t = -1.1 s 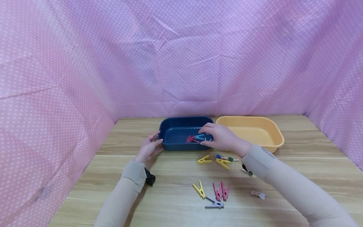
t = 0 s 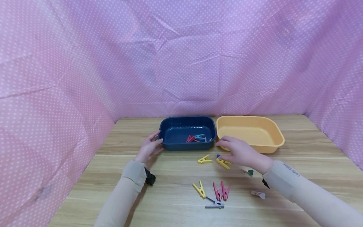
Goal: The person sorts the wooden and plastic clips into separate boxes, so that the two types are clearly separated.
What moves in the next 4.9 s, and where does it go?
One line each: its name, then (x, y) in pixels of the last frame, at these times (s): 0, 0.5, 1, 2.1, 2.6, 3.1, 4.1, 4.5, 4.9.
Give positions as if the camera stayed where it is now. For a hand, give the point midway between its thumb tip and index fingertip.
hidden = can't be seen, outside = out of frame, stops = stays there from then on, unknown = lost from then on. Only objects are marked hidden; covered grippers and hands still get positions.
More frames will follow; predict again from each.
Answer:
yellow plastic clothespin: (223, 163) (223, 163) (223, 163) (223, 163) (223, 163) (222, 165) (221, 162) (220, 158) (215, 151)
right hand: (216, 154) (221, 161) (222, 164) (222, 168) (222, 168) (222, 171) (222, 167) (222, 163) (216, 156)

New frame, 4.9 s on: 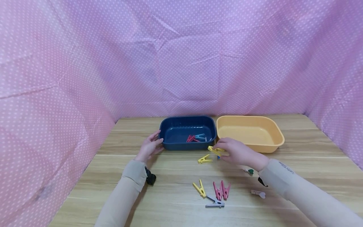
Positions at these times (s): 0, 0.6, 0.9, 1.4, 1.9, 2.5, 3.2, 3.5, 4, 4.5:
yellow plastic clothespin: (215, 150) (208, 139) (207, 133) (206, 125) (206, 124) (206, 124) (202, 131) stops
right hand: (216, 155) (209, 144) (207, 137) (205, 129) (205, 127) (205, 127) (207, 127) (206, 130) (204, 135) (200, 141)

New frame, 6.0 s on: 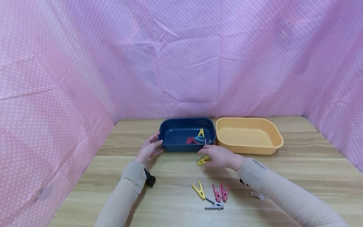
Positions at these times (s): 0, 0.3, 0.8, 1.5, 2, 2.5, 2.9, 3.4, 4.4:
yellow plastic clothespin: (204, 161) (204, 161) (204, 162) (203, 165) (202, 167) (202, 163) (202, 160) (202, 158) (195, 143)
right hand: (199, 162) (200, 165) (201, 169) (201, 171) (200, 172) (200, 166) (199, 164) (199, 163) (193, 146)

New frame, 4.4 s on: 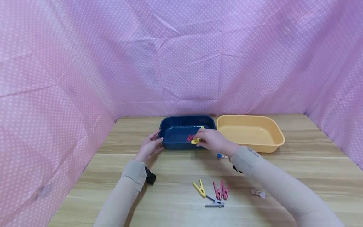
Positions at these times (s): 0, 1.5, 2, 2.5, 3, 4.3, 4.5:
yellow plastic clothespin: (196, 141) (196, 132) stops
right hand: (194, 144) (189, 124) (191, 123) (195, 125) (200, 132) (219, 157) (220, 161)

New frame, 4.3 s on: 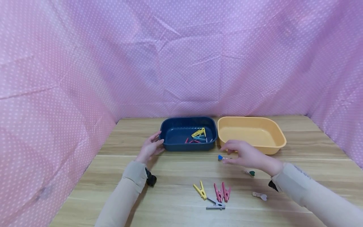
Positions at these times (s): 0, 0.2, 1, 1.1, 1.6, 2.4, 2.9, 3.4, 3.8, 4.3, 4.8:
pink plastic clothespin: (226, 193) (226, 193) (226, 193) (226, 193) (226, 193) (226, 193) (225, 191) (226, 189) (226, 183) (226, 179) (226, 174)
right hand: (220, 159) (221, 163) (220, 186) (221, 187) (219, 197) (217, 200) (217, 198) (218, 194) (219, 189) (219, 185) (220, 181)

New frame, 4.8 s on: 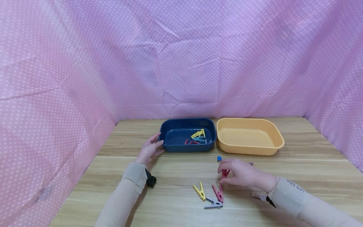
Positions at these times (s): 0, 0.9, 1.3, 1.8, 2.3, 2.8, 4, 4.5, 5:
pink plastic clothespin: (225, 174) (219, 162) (215, 157) (210, 150) (209, 142) (206, 137) (201, 132) (199, 139) (199, 139)
right hand: (219, 181) (213, 170) (209, 165) (205, 157) (204, 149) (201, 143) (196, 137) (196, 136) (198, 135)

